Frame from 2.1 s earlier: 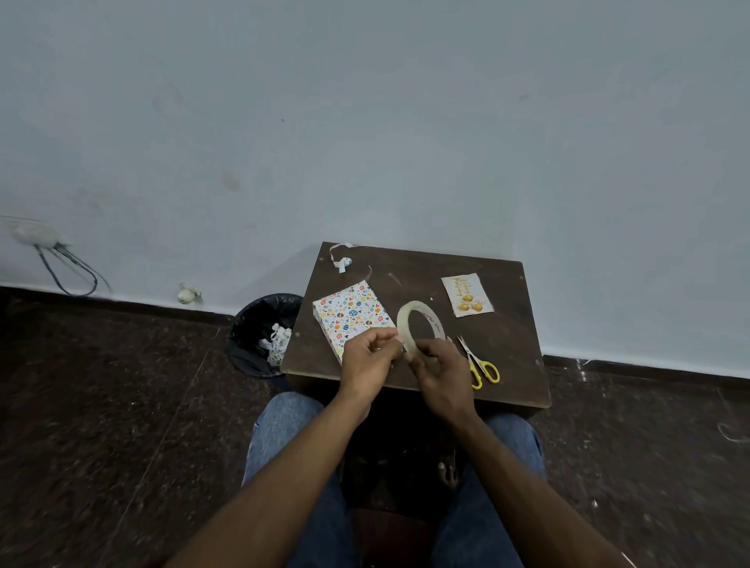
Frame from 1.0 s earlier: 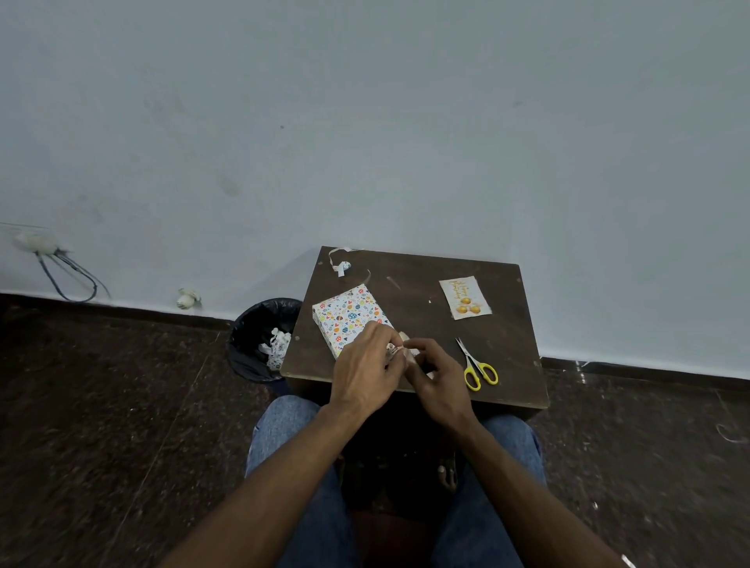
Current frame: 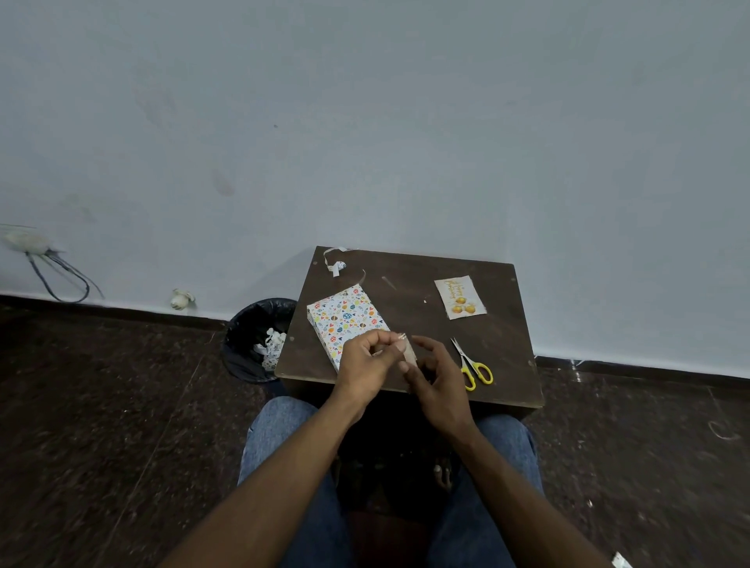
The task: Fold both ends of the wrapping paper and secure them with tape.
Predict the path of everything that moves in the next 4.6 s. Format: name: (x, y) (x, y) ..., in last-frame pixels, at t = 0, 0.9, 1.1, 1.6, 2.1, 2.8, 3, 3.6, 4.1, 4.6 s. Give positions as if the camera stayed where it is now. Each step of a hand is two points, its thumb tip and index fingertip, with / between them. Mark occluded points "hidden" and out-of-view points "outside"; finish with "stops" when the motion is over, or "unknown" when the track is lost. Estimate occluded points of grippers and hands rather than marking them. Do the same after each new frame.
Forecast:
roll of clear tape: (408, 355) (401, 380) (400, 383) (398, 390) (399, 398) (397, 392) (401, 390) (407, 371) (406, 353) (428, 335)
yellow-handled scissors: (468, 363) (470, 366) (466, 375) (445, 375) (433, 383) (452, 368) (457, 364) stops
left hand: (402, 346)/(403, 342) (400, 353)/(406, 342) (397, 360)/(409, 346) (396, 363)/(404, 349) (401, 368)/(407, 354) (393, 366)/(402, 341) (396, 367)/(404, 340) (402, 346)/(396, 322) (390, 347)/(375, 308) (365, 356)/(374, 329)
right hand: (399, 363)/(408, 339) (470, 377)/(489, 374) (465, 386)/(483, 385) (449, 388)/(453, 389) (436, 397)/(445, 389) (454, 379)/(471, 383) (461, 373)/(478, 371) (402, 381)/(412, 383) (401, 378)/(409, 376) (422, 357)/(425, 353)

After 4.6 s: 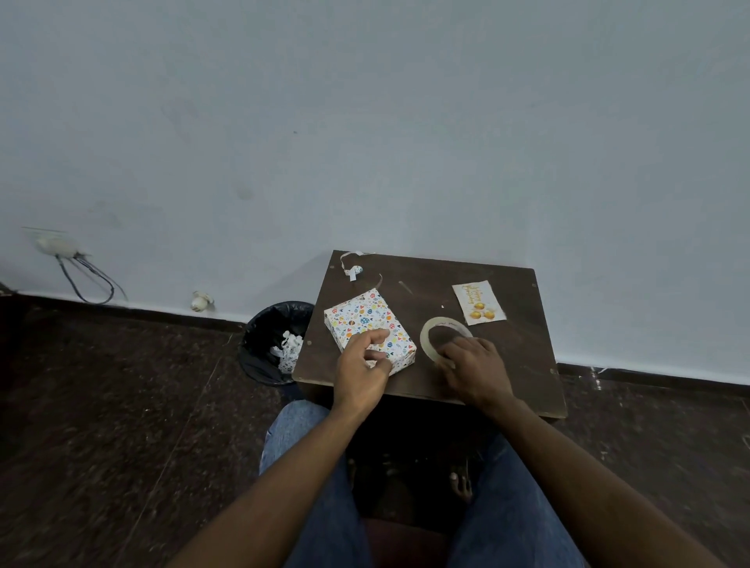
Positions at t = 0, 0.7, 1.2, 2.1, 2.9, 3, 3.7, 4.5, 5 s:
left hand: (382, 362)/(392, 334) (389, 373)/(396, 350) (381, 384)/(396, 355) (385, 372)/(377, 358) (380, 374)/(377, 360) (381, 374)/(378, 361) (380, 375)/(377, 363) (385, 354)/(376, 357) (371, 362)/(374, 360)
right hand: (440, 364)/(443, 359) (397, 357)/(396, 364) (397, 351)/(395, 354) (398, 376)/(399, 389) (384, 354)/(387, 373) (383, 353)/(387, 371) (388, 365)/(390, 380) (395, 375)/(394, 378) (442, 374)/(443, 372)

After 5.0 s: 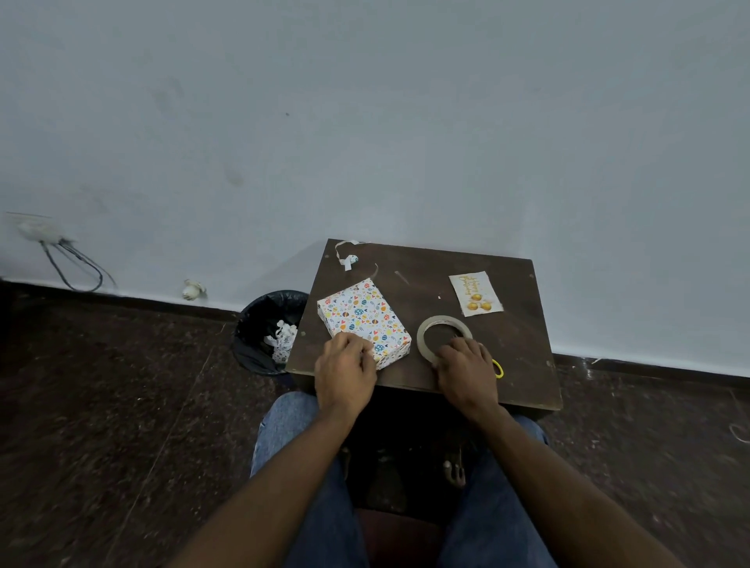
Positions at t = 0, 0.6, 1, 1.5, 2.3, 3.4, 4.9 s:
roll of clear tape: (444, 341) (427, 333) (431, 342) (430, 344) (422, 341) (424, 343) (425, 359)
left hand: (367, 354)/(370, 353) (405, 334)/(409, 339) (400, 347)/(403, 350) (402, 366)/(409, 333) (398, 337)/(413, 338) (409, 357)/(422, 338) (415, 359)/(413, 353)
right hand: (439, 366)/(440, 364) (418, 361)/(419, 350) (417, 374)/(418, 363) (415, 365)/(414, 356) (412, 369)/(412, 358) (412, 378)/(408, 361) (419, 372)/(421, 345)

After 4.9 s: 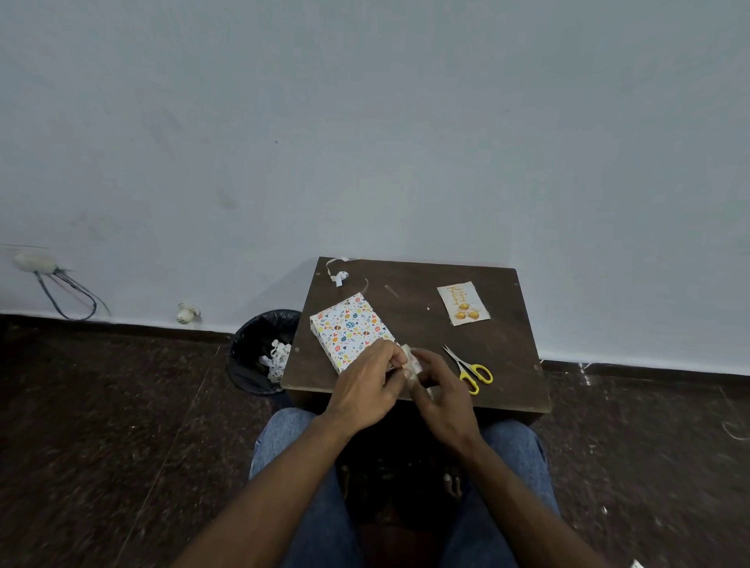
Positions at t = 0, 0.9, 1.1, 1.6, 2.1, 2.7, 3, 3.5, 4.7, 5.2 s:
roll of clear tape: (414, 367) (414, 370) (412, 372) (408, 375) (407, 383) (400, 391) (403, 391) (400, 394) (403, 397) (407, 394)
yellow-handled scissors: (466, 368) (466, 368) (466, 368) (466, 368) (463, 367) (462, 377) (451, 373) (448, 382) (465, 372) (464, 371)
left hand: (404, 367)/(402, 362) (406, 360)/(410, 361) (411, 360)/(414, 360) (402, 359)/(404, 339) stops
right hand: (409, 380)/(409, 354) (407, 377)/(401, 351) (410, 375)/(404, 354) (406, 391)/(415, 350) (466, 381)/(482, 384) (464, 386)/(484, 384) (453, 384)/(456, 393) (454, 398)/(459, 397) (465, 382)/(489, 392) (471, 383)/(471, 388)

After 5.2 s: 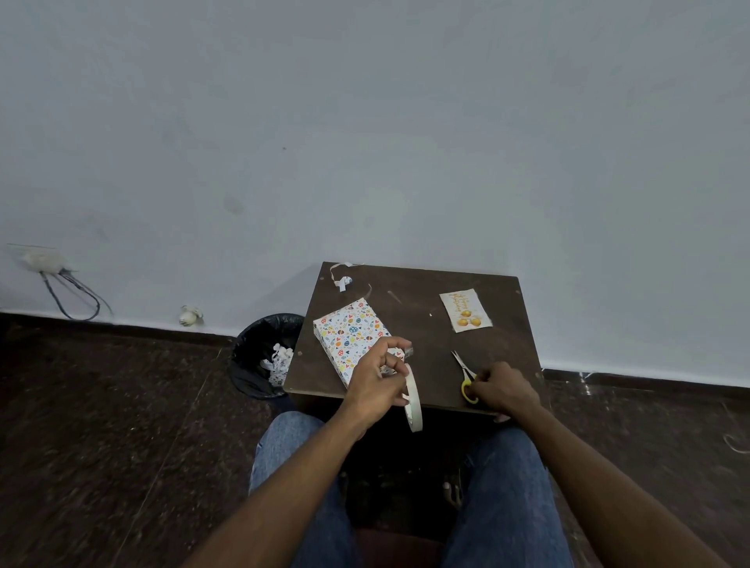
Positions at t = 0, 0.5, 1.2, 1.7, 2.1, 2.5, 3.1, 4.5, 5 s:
roll of clear tape: (411, 398) (415, 371) (440, 361) stops
left hand: (398, 380)/(411, 347) (404, 363)/(391, 334) (367, 381)/(378, 350) (367, 387)/(382, 365) (362, 392)/(379, 370) (362, 396)/(357, 364) (359, 384)/(358, 368) (358, 386)/(358, 368) (355, 389)/(357, 369)
right hand: (474, 389)/(474, 394) (405, 398)/(420, 405) (434, 380)/(437, 379) (385, 359)/(387, 364) (379, 374)/(380, 382) (383, 385)/(382, 392) (363, 379)/(365, 393) (365, 383)/(367, 392) (365, 388)/(365, 394)

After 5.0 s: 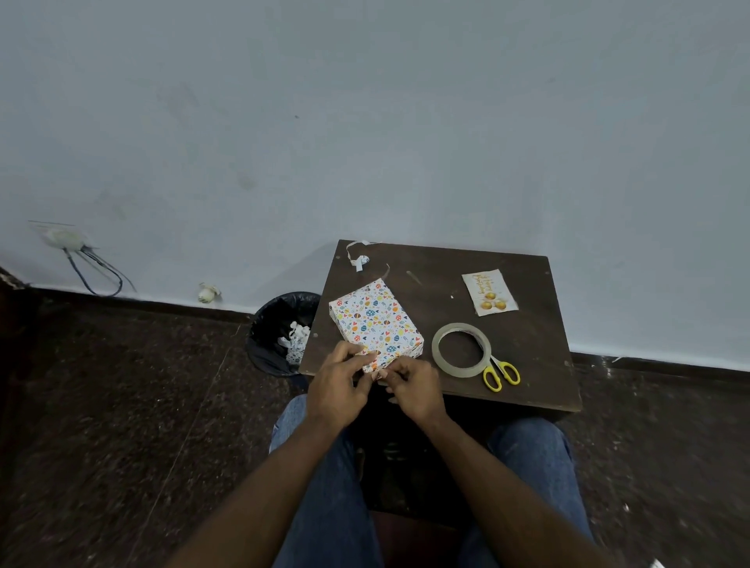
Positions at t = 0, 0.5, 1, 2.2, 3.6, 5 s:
roll of clear tape: (461, 350) (461, 350) (448, 347) (439, 370) (439, 389) (433, 390)
yellow-handled scissors: (495, 364) (495, 364) (495, 364) (495, 364) (495, 364) (476, 367)
left hand: (372, 374)/(375, 354) (380, 369)/(374, 358) (422, 343)/(423, 340) (424, 356)/(421, 364) (436, 366)/(437, 354) (425, 369)/(431, 355)
right hand: (382, 373)/(382, 380) (453, 383)/(462, 378) (438, 370)/(441, 367) (429, 384)/(435, 368) (435, 384)/(451, 344) (472, 380)/(475, 388)

